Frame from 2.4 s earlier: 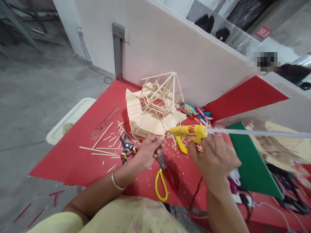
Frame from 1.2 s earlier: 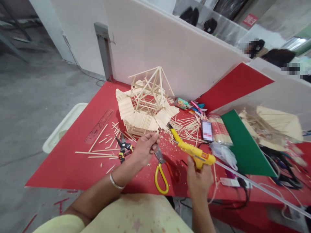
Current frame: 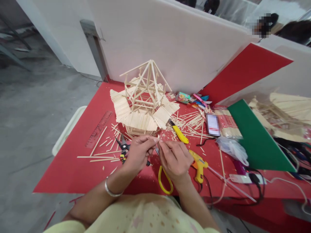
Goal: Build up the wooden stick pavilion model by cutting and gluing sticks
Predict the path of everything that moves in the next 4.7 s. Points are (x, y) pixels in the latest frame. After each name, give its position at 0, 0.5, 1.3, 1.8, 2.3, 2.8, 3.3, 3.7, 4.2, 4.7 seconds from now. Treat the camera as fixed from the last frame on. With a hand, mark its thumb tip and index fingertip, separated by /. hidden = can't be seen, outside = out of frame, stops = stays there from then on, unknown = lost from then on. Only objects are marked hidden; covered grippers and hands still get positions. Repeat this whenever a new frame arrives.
small wooden stick piece: (158, 137) (158, 138) (157, 131) stops
left hand: (157, 139)/(155, 145) (158, 140)/(158, 145) (151, 130)/(153, 135) (151, 131)/(152, 135) (151, 131)/(153, 135) (152, 131)/(154, 135) (152, 143)/(153, 131) (155, 143)/(156, 129) stops
right hand: (161, 147)/(158, 141) (161, 145)/(158, 141) (158, 134)/(156, 132) (157, 136)/(157, 133) stops

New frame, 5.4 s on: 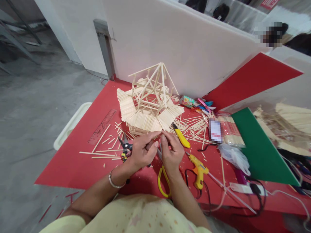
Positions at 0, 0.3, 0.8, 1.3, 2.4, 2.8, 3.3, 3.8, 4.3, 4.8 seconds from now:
small wooden stick piece: (162, 132) (162, 132) (161, 132) (161, 134) (144, 147) (149, 149) (139, 136) (135, 136) (134, 137) (150, 148)
left hand: (156, 144)/(160, 133) (156, 142)/(160, 133) (155, 141)/(160, 132) (157, 139)/(156, 141) (144, 148)/(145, 149) (148, 149)/(150, 149) (139, 136)/(138, 140) (135, 136)/(135, 141) (134, 136)/(135, 140) (152, 147)/(148, 152)
right hand: (163, 138)/(161, 132) (164, 138)/(161, 132) (164, 139)/(161, 132) (164, 139)/(162, 134) (170, 159)/(167, 156) (165, 155)/(163, 155) (158, 145)/(155, 145) (148, 147)/(147, 148) (142, 147)/(142, 148) (152, 151)/(152, 147)

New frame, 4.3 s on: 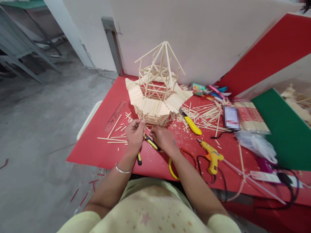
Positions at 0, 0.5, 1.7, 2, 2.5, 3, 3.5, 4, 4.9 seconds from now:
scissors with yellow and red handles: (174, 158) (174, 158) (174, 158) (174, 158) (174, 158) (174, 158) (177, 151) stops
small wooden stick piece: (143, 121) (159, 131) (134, 118) (136, 119) (160, 129) (169, 134) (172, 134) (167, 133) (165, 132)
left hand: (144, 120)/(144, 124) (161, 131)/(157, 136) (133, 117)/(136, 119) (135, 118)/(138, 120) (160, 129)/(159, 132) (169, 134)/(167, 136) (170, 136)/(167, 134) (167, 134)/(164, 133) (164, 132)/(163, 132)
right hand: (152, 133)/(152, 134) (161, 134)/(161, 131) (148, 130)/(146, 130) (147, 129)/(146, 130) (163, 131)/(160, 132) (172, 138)/(171, 133) (183, 166)/(183, 151) (184, 164)/(185, 151) (175, 156)/(179, 142)

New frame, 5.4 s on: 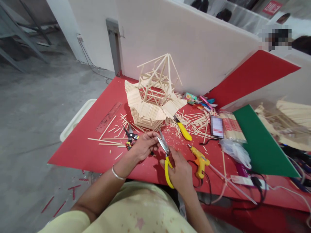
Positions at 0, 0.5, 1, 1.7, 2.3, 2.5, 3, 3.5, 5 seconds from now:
scissors with yellow and red handles: (168, 154) (168, 154) (169, 155) (170, 155) (168, 154) (165, 153) (167, 153) (169, 155) (170, 163)
small wooden stick piece: hidden hidden hidden hidden hidden hidden (141, 130) (159, 136) (169, 147)
left hand: (161, 138)/(159, 139) (161, 139)/(160, 141) (163, 142)/(161, 143) (164, 142)/(161, 144) (114, 125)/(116, 124) (118, 125)/(117, 125) (140, 132)/(141, 129) (161, 137)/(158, 139) (170, 148)/(169, 154)
right hand: (165, 159)/(169, 146) (166, 160)/(170, 148) (167, 160)/(170, 148) (166, 160)/(170, 149) (164, 159)/(170, 148) (163, 158)/(168, 148) (166, 160)/(170, 148) (166, 160)/(170, 148) (166, 164)/(168, 157)

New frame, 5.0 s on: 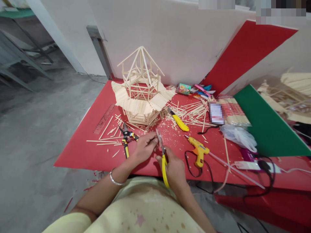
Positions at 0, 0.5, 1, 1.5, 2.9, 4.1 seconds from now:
scissors with yellow and red handles: (164, 154) (167, 157) (169, 157) (165, 157) (181, 141) (181, 140)
small wooden stick piece: (158, 138) (162, 141) (162, 138) (160, 139) (164, 140) (165, 141)
right hand: (159, 155)/(162, 149) (162, 159)/(164, 153) (163, 157)/(162, 153) (160, 157)/(162, 152) (168, 142)/(172, 135) (168, 141)/(173, 135)

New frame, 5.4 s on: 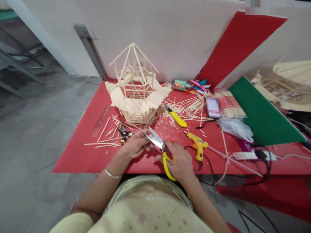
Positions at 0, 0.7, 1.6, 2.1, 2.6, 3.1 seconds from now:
scissors with yellow and red handles: (164, 149) (168, 151) (165, 150) (169, 143) (160, 143) (160, 143)
small wooden stick piece: (149, 135) (159, 137) (154, 135) (152, 134) stops
left hand: (153, 137)/(152, 138) (159, 136)/(157, 141) unknown
right hand: (161, 154)/(164, 143) (165, 154)/(166, 149) (162, 153)/(166, 145) (168, 150)/(173, 142) (155, 137)/(152, 134) (161, 142)/(158, 135)

